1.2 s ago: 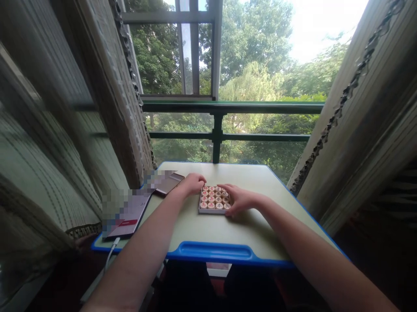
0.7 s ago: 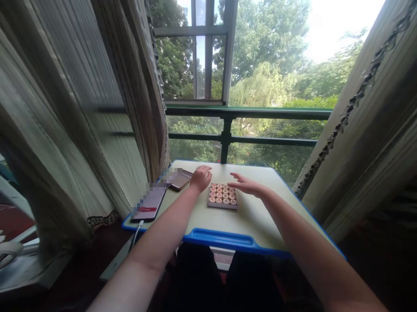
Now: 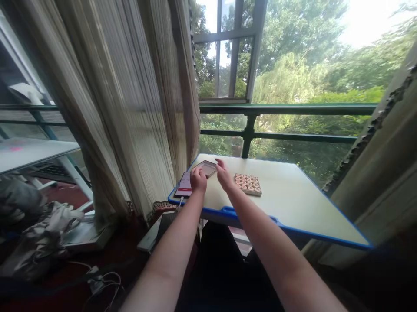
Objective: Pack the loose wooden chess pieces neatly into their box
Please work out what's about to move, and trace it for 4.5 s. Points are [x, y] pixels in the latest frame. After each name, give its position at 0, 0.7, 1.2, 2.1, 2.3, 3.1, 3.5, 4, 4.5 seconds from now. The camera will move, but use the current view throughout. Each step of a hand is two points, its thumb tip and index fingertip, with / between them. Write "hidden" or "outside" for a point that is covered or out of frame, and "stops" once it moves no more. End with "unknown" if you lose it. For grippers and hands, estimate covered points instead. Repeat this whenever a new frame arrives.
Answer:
brown chess box lid: [206, 168] [206, 168] [206, 168] [215, 171] [215, 169] [215, 167] [214, 170] [213, 169] [214, 164]
left hand: [201, 172]/[204, 169] [209, 180]/[210, 170] [210, 179]/[211, 173] [206, 173]/[209, 170] [205, 172]/[205, 166] [203, 168]/[203, 164] [202, 170]/[200, 162] [199, 169]/[200, 164] [206, 169]/[197, 162]
right hand: [218, 165]/[216, 159] [221, 173]/[220, 168] [222, 172]/[222, 168] [225, 168]/[227, 165] [228, 168]/[227, 164] [224, 170]/[226, 161] [224, 170]/[226, 161] [222, 170]/[225, 164] [222, 169]/[227, 166]

